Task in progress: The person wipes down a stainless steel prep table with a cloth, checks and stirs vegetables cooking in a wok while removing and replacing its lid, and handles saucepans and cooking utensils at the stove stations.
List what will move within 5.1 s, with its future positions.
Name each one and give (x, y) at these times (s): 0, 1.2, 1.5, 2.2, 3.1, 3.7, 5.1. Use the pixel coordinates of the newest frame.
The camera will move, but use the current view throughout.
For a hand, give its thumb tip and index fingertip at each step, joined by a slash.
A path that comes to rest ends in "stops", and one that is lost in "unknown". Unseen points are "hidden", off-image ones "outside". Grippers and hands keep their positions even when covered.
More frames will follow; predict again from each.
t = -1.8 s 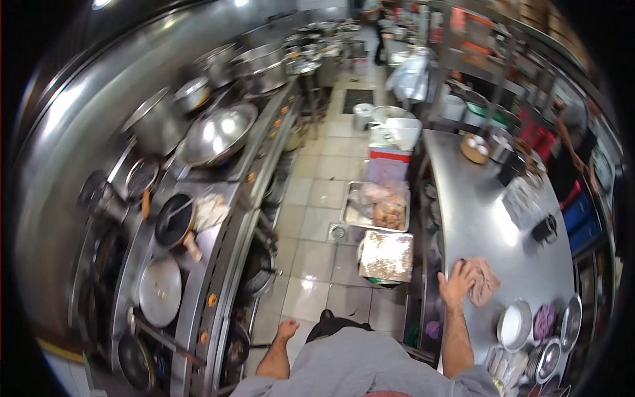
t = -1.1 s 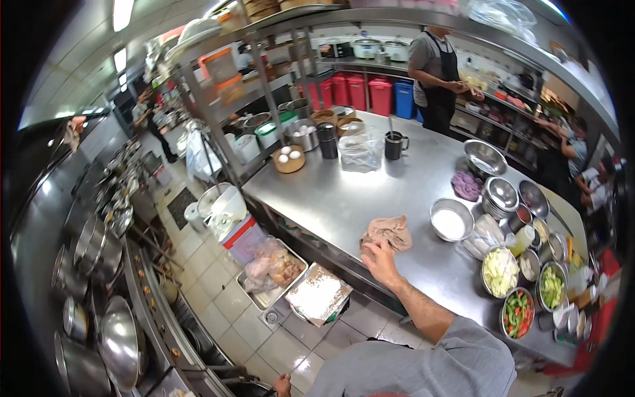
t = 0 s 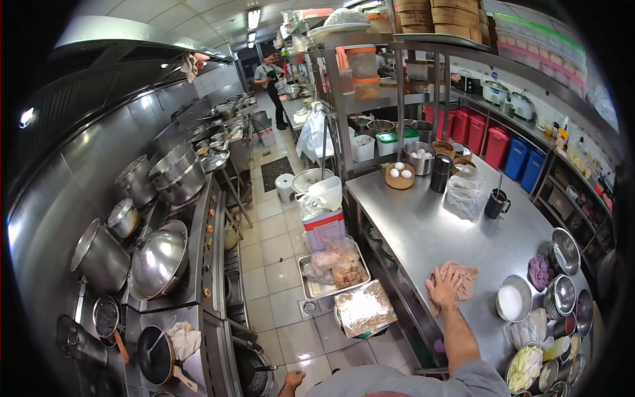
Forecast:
pinkish-brown wiping cloth: (454, 281) (471, 326) (475, 348) (479, 354) (479, 353) hidden (476, 349)
left hand: (306, 373)/(302, 373) outside/(305, 396) outside outside outside stops
right hand: (427, 282)/(438, 268) (440, 346)/(454, 321) (448, 366)/(461, 343) (454, 372)/(463, 349) (454, 371)/(463, 348) unknown

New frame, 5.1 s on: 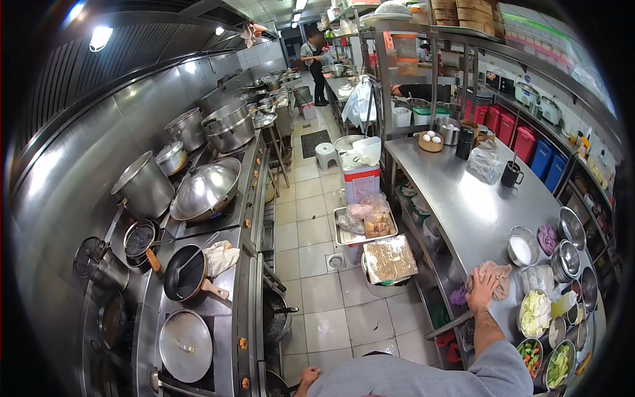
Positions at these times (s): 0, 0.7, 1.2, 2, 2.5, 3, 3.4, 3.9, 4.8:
pinkish-brown wiping cloth: (491, 280) (490, 277) (490, 275) (489, 273) (488, 273) (484, 271) (479, 245) (470, 232) hidden
left hand: (321, 370)/(317, 370) (322, 370)/(318, 370) (323, 369)/(318, 370) (318, 371)/(313, 370) (323, 362)/(319, 363) (319, 340)/(316, 342) (322, 298)/(319, 299) (316, 291)/(312, 292) (280, 271)/(279, 274)
right hand: (469, 296)/(477, 270) (466, 294)/(476, 267) (466, 291)/(475, 265) (465, 290)/(474, 264) (466, 289)/(474, 262) (464, 285)/(474, 255) (453, 259)/(468, 231) (444, 242)/(462, 217) (331, 218)/(330, 211)

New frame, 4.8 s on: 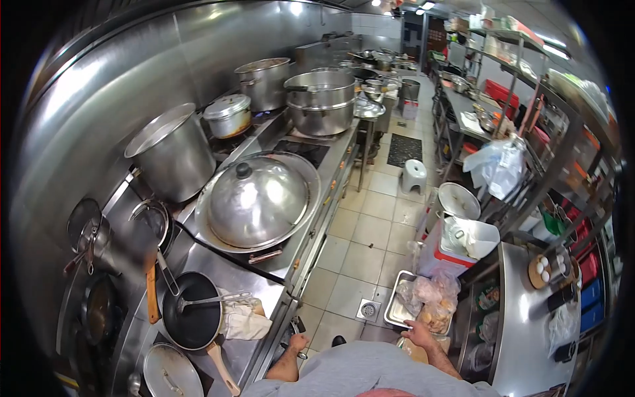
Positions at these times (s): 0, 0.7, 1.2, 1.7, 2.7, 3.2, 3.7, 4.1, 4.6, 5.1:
left hand: (310, 339)/(306, 338) (302, 339)/(301, 342) (320, 318)/(319, 321) (315, 332)/(312, 334) (315, 335)/(319, 336) (315, 341)/(314, 343) (312, 350)/(312, 353) (307, 338)/(306, 340) (334, 311)/(334, 312) (334, 316)/(334, 319)
right hand: (402, 336)/(406, 323) (392, 297)/(393, 292) (418, 196)/(404, 197) (393, 141)/(395, 134) (377, 147)/(390, 142) (352, 173)/(382, 170) (332, 191)/(343, 166) (290, 173)/(278, 161) (245, 174)/(238, 173) (242, 169)/(237, 168)

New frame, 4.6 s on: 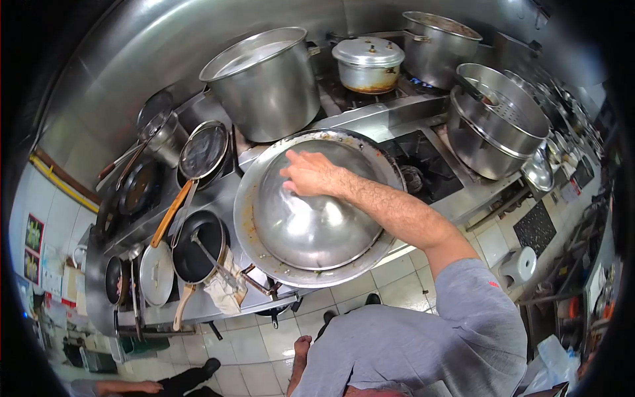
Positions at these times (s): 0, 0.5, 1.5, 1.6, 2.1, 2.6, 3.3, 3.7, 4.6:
domed steel wok lid with black knob: (317, 205) (316, 205) (416, 161) (417, 161) (425, 162) (416, 165) stops
long metal cooking spoon: (213, 261) (213, 261) (213, 261) (213, 261) (213, 261) (213, 261) (207, 267) (278, 242) (326, 236)
left hand: (310, 337)/(310, 337) (307, 340)/(306, 340) (304, 334)/(302, 334) (306, 336)/(304, 336) (308, 340)/(307, 341) (284, 345)/(283, 345) (249, 344)/(247, 340) (245, 311)/(243, 304) (262, 296)/(252, 285)
right hand: (288, 188)/(285, 177) (294, 174)/(295, 165) (434, 116)/(431, 110) (435, 118)/(432, 114) (441, 125)/(441, 114) (222, 325)/(210, 309) (221, 291)/(218, 283) (314, 331)/(304, 305) (341, 273)/(339, 258)

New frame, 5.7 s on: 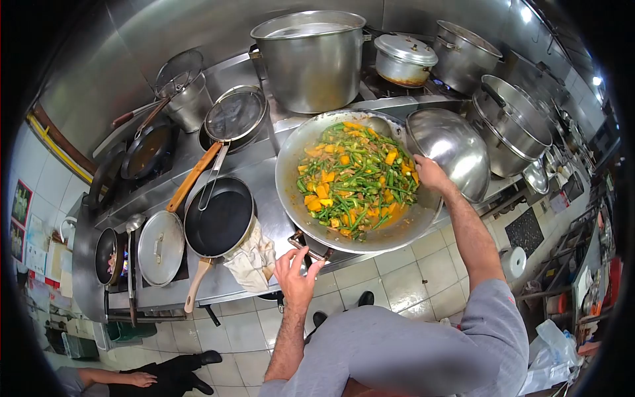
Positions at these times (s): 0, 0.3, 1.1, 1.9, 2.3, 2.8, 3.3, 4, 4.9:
long metal cooking spoon: (401, 147) (397, 170) (381, 134) (414, 162) (396, 172) (408, 183) (399, 210) (374, 222) (341, 207)
right hand: (418, 169)/(413, 159) (410, 183)/(405, 168) (408, 153)/(399, 140) (435, 192)/(431, 179) (409, 190)/(407, 191) (419, 208)/(418, 197) (448, 267)/(434, 238) (395, 253)/(391, 238) (386, 228)/(372, 212)

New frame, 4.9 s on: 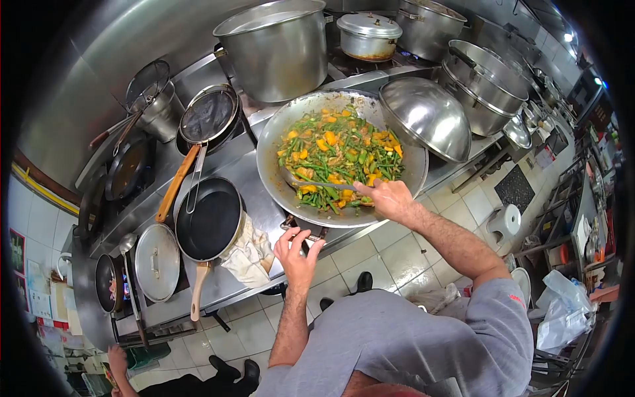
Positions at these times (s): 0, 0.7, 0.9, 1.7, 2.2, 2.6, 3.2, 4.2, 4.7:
long metal cooking spoon: (327, 186) (414, 189) (430, 210) (376, 112) (338, 113) (343, 106) (336, 109) (347, 142) (361, 175)
small green vegetable piece: hidden hidden hidden hidden hidden hidden hidden (302, 152) (315, 185)
left hand: (321, 244)/(309, 234) (322, 245)/(308, 234) (322, 244)/(307, 233) (322, 244)/(307, 234) (323, 244)/(307, 233) (322, 245)/(306, 233) (322, 244)/(307, 234) (286, 186)/(284, 176) (308, 193)/(306, 183)
right hand: (376, 198)/(360, 184) (465, 216)/(459, 202) (473, 233)/(468, 220) (438, 131)/(422, 120) (368, 114)/(352, 113) (400, 101)/(378, 101) (389, 102)/(366, 96) (408, 146)/(387, 130) (426, 187)/(405, 171)

